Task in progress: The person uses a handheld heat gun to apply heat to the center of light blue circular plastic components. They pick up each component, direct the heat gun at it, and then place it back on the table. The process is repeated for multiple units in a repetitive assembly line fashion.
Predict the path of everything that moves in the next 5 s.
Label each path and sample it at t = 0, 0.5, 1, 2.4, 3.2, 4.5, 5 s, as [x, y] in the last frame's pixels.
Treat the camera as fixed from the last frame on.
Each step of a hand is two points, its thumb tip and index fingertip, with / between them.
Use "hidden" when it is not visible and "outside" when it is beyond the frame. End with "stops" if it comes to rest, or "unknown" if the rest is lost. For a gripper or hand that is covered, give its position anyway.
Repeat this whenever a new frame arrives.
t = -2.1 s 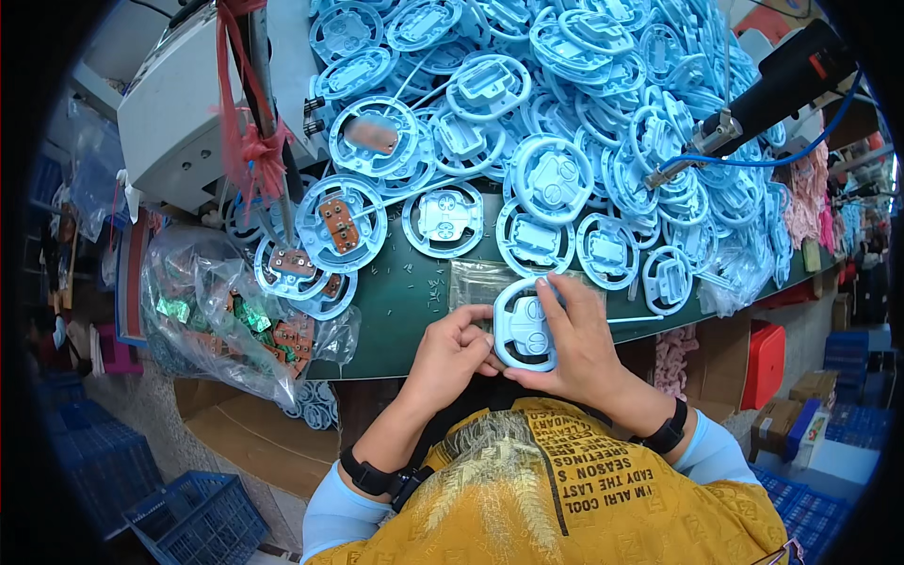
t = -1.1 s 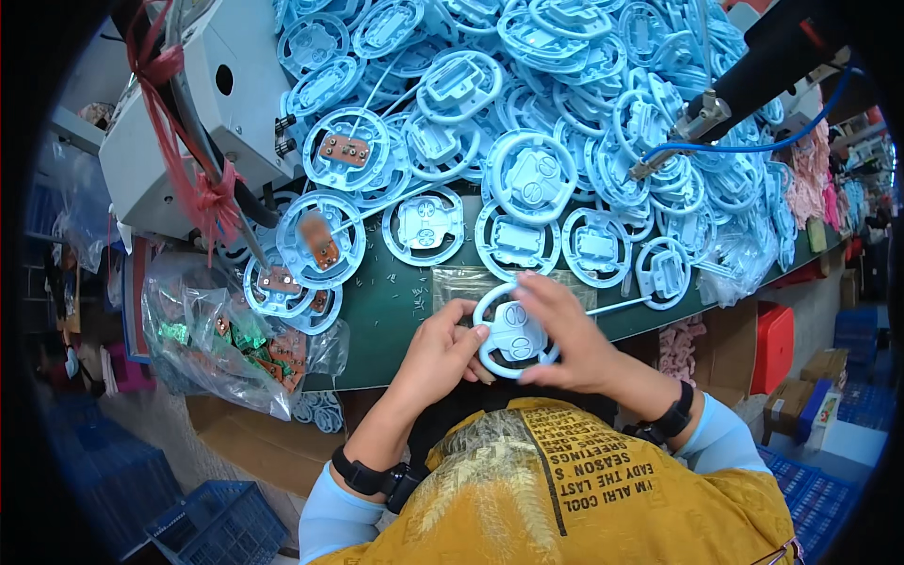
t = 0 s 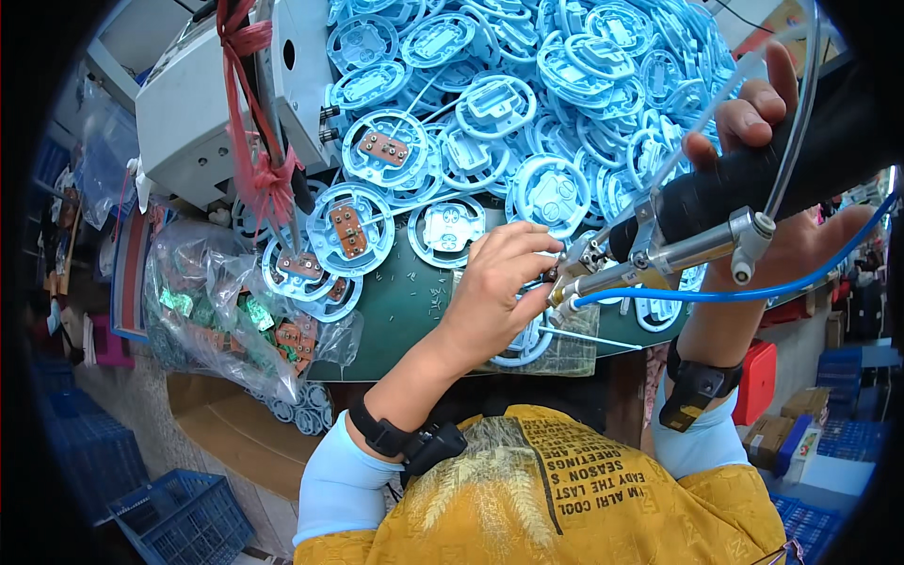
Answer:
black electric screwdriver with blue hose: [734, 186] [767, 180] [756, 221] [740, 232] [731, 235] [705, 303] [672, 303]
left hand: [547, 291]/[554, 266] [546, 312]/[542, 261] [514, 389]/[504, 318] [510, 374]/[505, 298] [510, 370]/[496, 284] [515, 355]/[500, 283] [515, 352]/[501, 284]
right hand: [865, 240]/[754, 54] [807, 150]/[778, 104] [837, 170]/[784, 82] [756, 200]/[737, 107] [768, 174]/[728, 66] [731, 315]/[734, 165] [651, 311]/[677, 202]

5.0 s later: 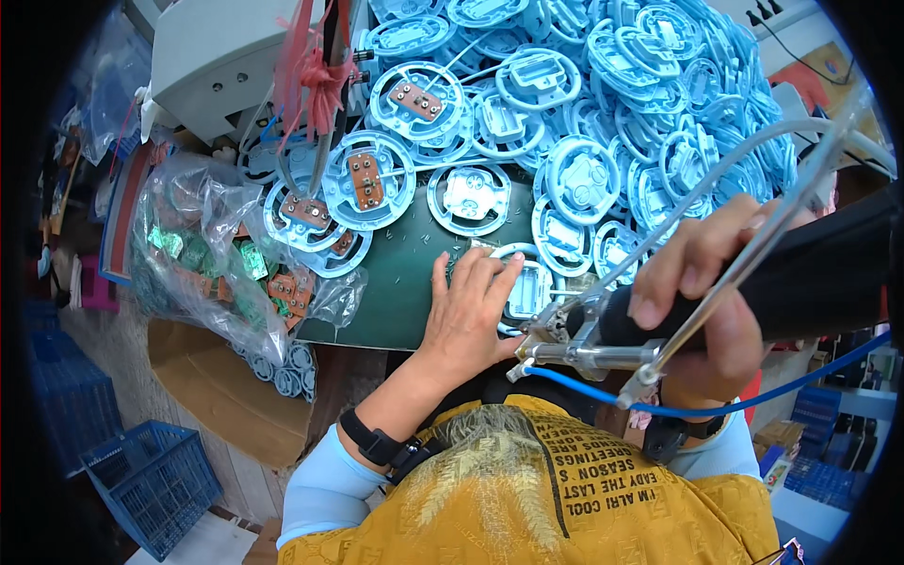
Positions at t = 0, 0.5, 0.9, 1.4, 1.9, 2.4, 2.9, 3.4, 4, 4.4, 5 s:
black electric screwdriver with blue hose: [734, 297] [799, 283] [781, 263] [779, 252] [821, 269] [784, 239] [822, 239] [814, 217] [801, 196] [820, 200] [801, 146]
light blue toy steering wheel with antenna: [521, 290] [522, 289] [524, 289] [526, 290] [509, 297] [507, 291] [507, 294] [499, 299] [329, 346] [222, 384] hidden
left hand: [520, 333]/[518, 259] [514, 338]/[519, 258] [512, 340]/[518, 258] [517, 340]/[522, 258] [514, 346]/[530, 273] [524, 336]/[541, 320] [524, 335]/[544, 317] [483, 332]/[499, 263] [336, 368]/[295, 325] [308, 363]/[299, 351] [346, 235]/[352, 200]
right hand: [722, 300]/[750, 196] [813, 265]/[811, 164] [786, 249]/[788, 153] [760, 244]/[770, 169] [829, 250]/[830, 162] [775, 235]/[780, 150] [754, 235]/[773, 153] [764, 189]/[777, 147] [749, 172]/[761, 139] [765, 202]/[779, 183] [489, 219]/[481, 202]

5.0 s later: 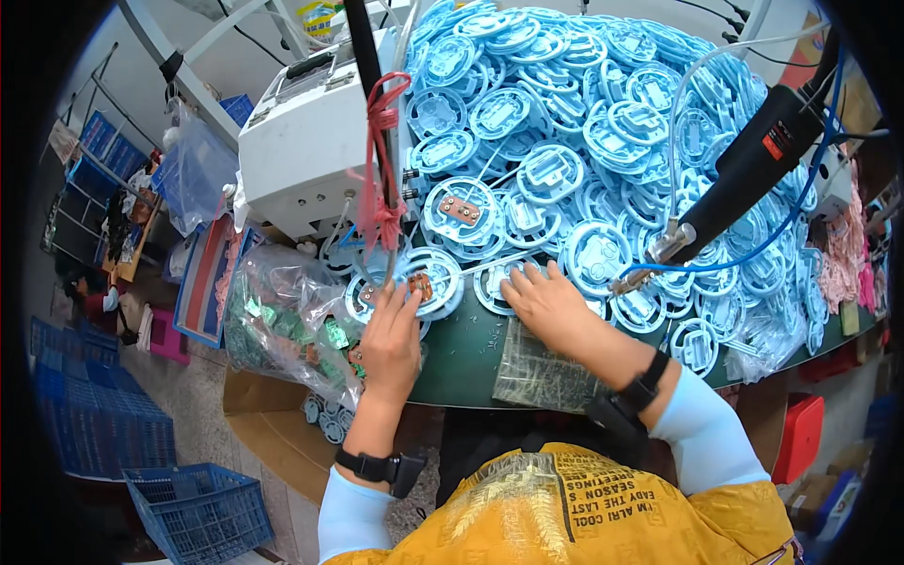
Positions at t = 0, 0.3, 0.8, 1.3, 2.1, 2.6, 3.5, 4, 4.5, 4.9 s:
light blue wheel base with circuit board and antenna: [424, 284] [409, 348] [516, 375] [549, 367] [546, 368] [550, 369] [545, 356] stops
light blue wheel cover: [508, 282] [504, 255] [608, 216] [584, 386] [559, 362] [544, 363] [549, 384] [559, 385] stops
left hand: [411, 318]/[414, 292] [391, 372]/[392, 355] [497, 397]/[511, 384] [515, 379]/[504, 350] [519, 367]/[517, 349] [512, 367]/[518, 349] [533, 391]/[547, 361] [548, 385]/[555, 361] stops
right hand: [524, 300]/[516, 287] [522, 254]/[523, 242] [650, 248]/[642, 213] [595, 382]/[590, 371] [560, 406]/[552, 327] [553, 407]/[539, 333] [598, 421]/[536, 361] [604, 414]/[539, 365] [602, 405]/[538, 364] [602, 407]/[538, 362]

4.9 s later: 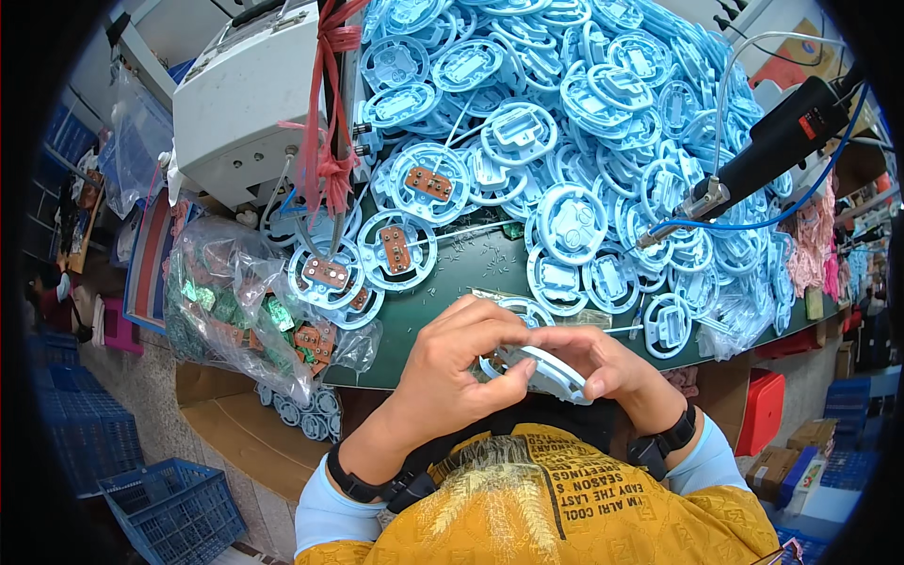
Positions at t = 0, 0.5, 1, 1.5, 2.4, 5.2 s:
light blue wheel base with circuit board and antenna: [516, 333] [516, 333] [516, 333] [514, 348] [511, 346] [582, 336]
light blue wheel cover: [541, 373] [539, 371] [540, 380] [505, 341] [504, 338] [583, 332]
left hand: [523, 364]/[527, 341] [522, 358]/[530, 337] [514, 345]/[528, 323] [480, 345]/[482, 326] [480, 346]/[485, 328] unknown
right hand: [591, 395]/[510, 341] [586, 392]/[508, 341] [577, 400]/[509, 337] [532, 382]/[506, 304] [527, 386]/[507, 306] [823, 257]/[824, 207]

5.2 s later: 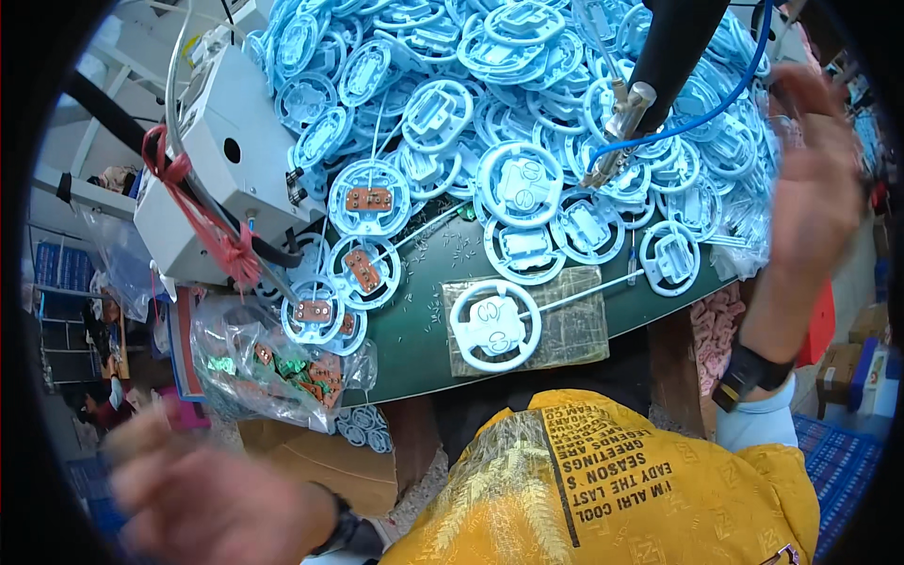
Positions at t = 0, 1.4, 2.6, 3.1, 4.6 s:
black electric screwdriver with blue hose: [664, 64] [567, 190] [419, 180] [441, 178] [478, 341]
light blue wheel base with circuit board and antenna: [494, 329] [493, 344] [493, 331] [487, 334] [500, 309]
light blue wheel cover: [494, 325] [493, 347] [493, 334] [488, 336] [501, 312]
left hand: outside/[156, 550] [485, 304]/[477, 310] [520, 361]/[501, 318] [524, 357]/[456, 300] [525, 347]/[485, 290]
right hand: [827, 136]/[807, 69] [553, 194]/[528, 25] [427, 139]/[411, 36] [440, 163]/[417, 52] [529, 306]/[518, 103]

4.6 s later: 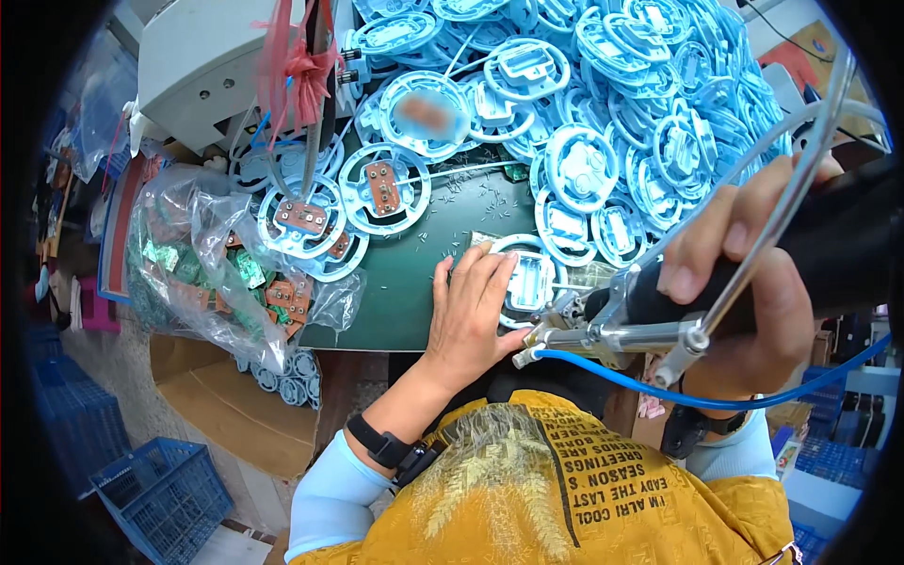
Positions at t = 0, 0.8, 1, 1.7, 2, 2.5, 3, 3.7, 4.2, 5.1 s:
black electric screwdriver with blue hose: [742, 275] [773, 256] [751, 261] [743, 276] [738, 270] [729, 280] [788, 271] [798, 233] [773, 253] [761, 264]
left hand: [523, 328]/[514, 257] [525, 330]/[517, 257] [524, 336]/[517, 278] [509, 334]/[501, 319] [491, 337]/[483, 314] [517, 322]/[525, 257] [524, 334]/[524, 253] [526, 336]/[528, 252] [521, 331]/[524, 253] [519, 332]/[529, 267]
right hand: [777, 257]/[773, 126] [853, 230]/[821, 142] [818, 238]/[792, 111] [817, 256]/[797, 114] [802, 250]/[782, 119] [708, 268]/[746, 155] [809, 246]/[817, 136] [842, 199]/[817, 117] [794, 226]/[793, 121] [762, 240]/[789, 144]

